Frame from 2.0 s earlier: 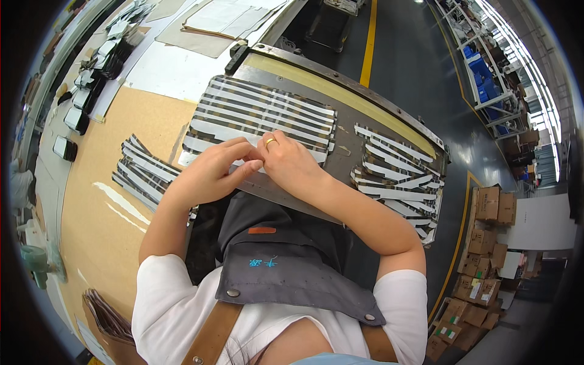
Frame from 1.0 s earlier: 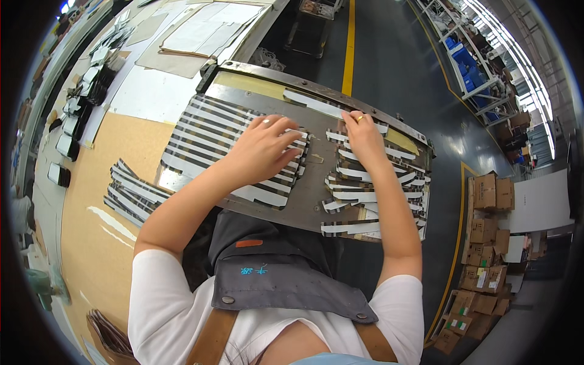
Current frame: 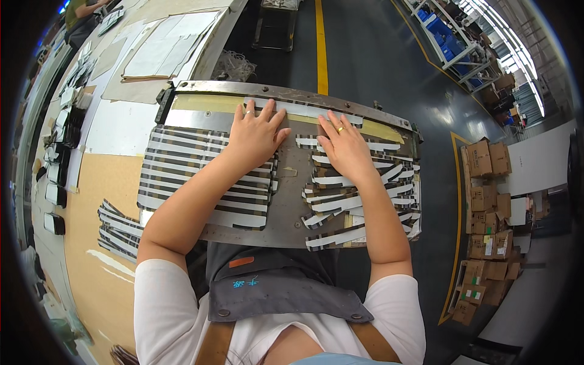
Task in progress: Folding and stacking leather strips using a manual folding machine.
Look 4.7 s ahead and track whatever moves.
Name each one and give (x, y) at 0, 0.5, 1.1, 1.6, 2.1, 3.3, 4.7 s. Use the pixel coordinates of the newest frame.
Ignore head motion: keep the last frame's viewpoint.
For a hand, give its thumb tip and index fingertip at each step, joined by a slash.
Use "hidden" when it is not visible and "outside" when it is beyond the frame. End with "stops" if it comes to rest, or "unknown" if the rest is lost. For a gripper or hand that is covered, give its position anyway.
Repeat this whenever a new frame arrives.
plaid leather strip with white backing: (303, 110) (302, 114) (324, 122) (357, 137) (357, 137) (357, 137) hidden
plaid leather strip with white backing: (214, 217) (214, 217) (214, 217) (214, 217) (200, 201) (297, 113) (330, 136)
left hand: (285, 132)/(280, 111) (288, 136)/(281, 113) (280, 121)/(268, 110) (184, 172)/(189, 165) (219, 241)/(217, 227) (273, 132)/(271, 115) (288, 139)/(289, 126)
right hand: (320, 139)/(322, 118) (321, 139)/(324, 120) (352, 139)/(352, 130) (237, 209)/(228, 193) (218, 197)/(214, 191) (318, 139)/(321, 120) (360, 153)/(359, 142)

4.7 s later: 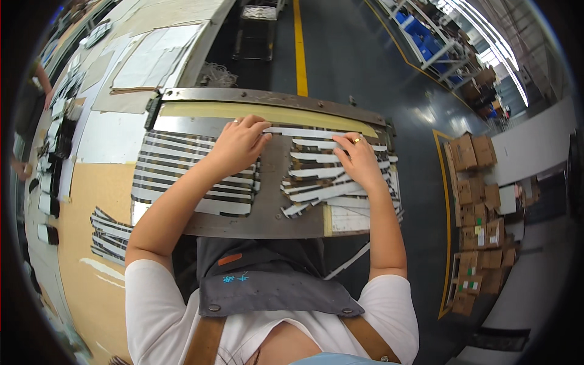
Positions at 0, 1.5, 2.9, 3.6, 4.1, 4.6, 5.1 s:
plaid leather strip with white backing: (306, 133) (348, 148) (348, 148) hidden hidden hidden hidden
bundle of folded leather strips: (333, 175) (333, 175) (332, 167) (306, 232) (192, 254) (133, 263) (134, 262)
left hand: (267, 139)/(267, 127) (340, 255)/(345, 244) (309, 185)/(307, 184) (313, 239)/(324, 234) (193, 256)/(207, 244) (105, 247)/(102, 248) (78, 213)/(67, 202)
right hand: (337, 149)/(335, 139) (360, 116)/(352, 118) (362, 139)/(366, 126) (313, 237)/(319, 217) (230, 275)/(217, 247) (200, 282)/(189, 272) (317, 258)/(318, 252)

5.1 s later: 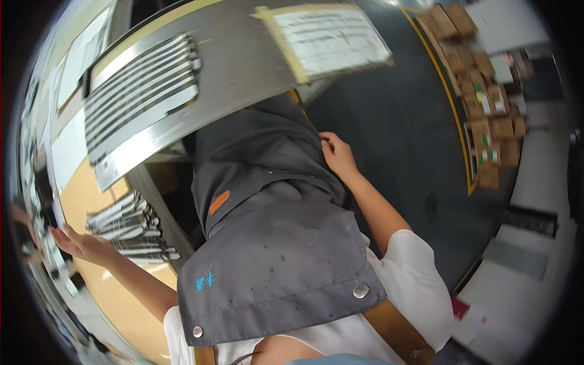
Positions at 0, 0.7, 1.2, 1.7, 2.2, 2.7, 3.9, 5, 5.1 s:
plaid leather strip with white backing: (352, 161) (352, 161) (352, 161) (352, 161) (352, 161) (339, 160) (100, 238) hidden hidden
left hand: (62, 223)/(53, 223) (353, 97)/(386, 84) (364, 107)/(389, 90) (334, 62)/(331, 42) outside outside (110, 233)/(119, 236) (247, 198)/(244, 196) (249, 195)/(249, 194)
right hand: (321, 145)/(320, 139) (311, 193)/(308, 194) (327, 195)/(325, 197) (350, 183)/(347, 187) (331, 173)/(327, 179) (327, 164)/(327, 169) (214, 7)/(207, 8) (214, 15)/(205, 15) (216, 13)/(208, 16)

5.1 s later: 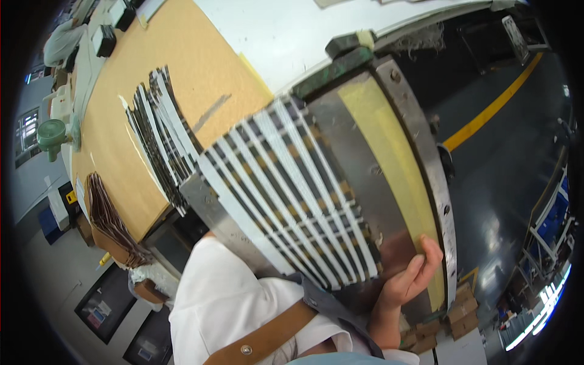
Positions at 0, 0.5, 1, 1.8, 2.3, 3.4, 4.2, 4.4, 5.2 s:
fanned stack of flat leather strips: (290, 193) (290, 193) (290, 193) (290, 193) (324, 202) (342, 200) (340, 228) (336, 227) (334, 216)
pile of folded leather strips: (173, 126) (173, 126) (169, 144) (178, 126) (150, 159) stops
left hand: (264, 206)/(266, 200) (221, 209)/(228, 212) (181, 86)/(183, 73) (161, 65)/(168, 55) (229, 198)/(240, 193) (338, 231)/(369, 231) (327, 216)/(352, 209) (323, 217)/(347, 212) (328, 243)/(361, 236)
right hand: (417, 257)/(422, 238) (442, 247)/(445, 230) (167, 199)/(156, 183) (201, 164)/(192, 145) (302, 244)/(319, 235) (407, 217)/(407, 215) (311, 245)/(316, 237) (358, 261)/(370, 255) (410, 238)/(411, 235)

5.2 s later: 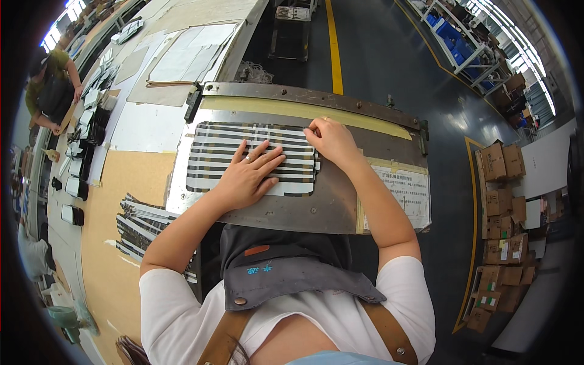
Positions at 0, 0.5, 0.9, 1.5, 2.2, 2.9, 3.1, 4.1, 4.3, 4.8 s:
plaid leather strip with white backing: hidden hidden hidden (241, 177) (353, 90) (300, 110) (302, 107) (360, 140) (369, 147) (389, 153)
plaid leather strip with white backing: hidden hidden hidden hidden hidden (247, 189) (247, 189) (247, 189) (247, 189) (236, 183)
left hand: (275, 180)/(282, 156) (276, 174)/(281, 151) (272, 169)/(277, 146) (231, 167)/(237, 155) (248, 166)/(246, 161) (275, 129)/(275, 112) (275, 128)/(276, 110) (259, 105)/(261, 100) (260, 137)/(262, 133) (225, 176)/(231, 169)
right hand: (310, 130)/(314, 132) (320, 132)/(317, 132) (308, 133)/(308, 131) (262, 186)/(259, 179) (362, 96)/(361, 91) (324, 135)/(326, 117) (322, 135)/(327, 117) (387, 162)/(388, 149) (366, 166)/(364, 150) (252, 195)/(246, 183)

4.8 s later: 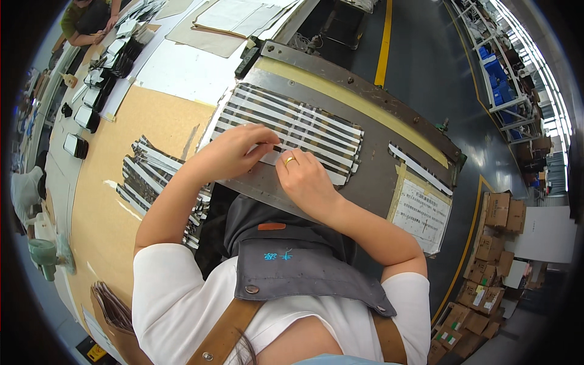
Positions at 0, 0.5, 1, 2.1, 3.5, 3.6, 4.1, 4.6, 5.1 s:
fanned stack of flat leather strips: (290, 130) (298, 126) (308, 129) (296, 140) stops
plaid leather strip with white backing: (276, 158) (430, 117) (414, 105) (365, 104) (416, 175) (413, 187) (418, 190) stops
plaid leather strip with white backing: hidden hidden hidden (288, 162) (288, 162) (288, 162) (286, 161) (292, 126) (427, 106)
left hand: (267, 147)/(275, 142) (273, 135)/(272, 143) (327, 180)/(335, 160) (335, 119)/(336, 98) (344, 92)/(345, 85) (345, 89)/(347, 82) (282, 171)/(280, 170) (290, 183)/(297, 164) (301, 162)/(304, 151)
right hand: (288, 174)/(285, 160) (430, 124)/(433, 114) (410, 118)/(410, 113) (370, 135)/(377, 117) (428, 183)/(429, 175) (428, 184)/(429, 174) (298, 177)/(296, 163) (314, 143)/(308, 141) (411, 123)/(412, 114)

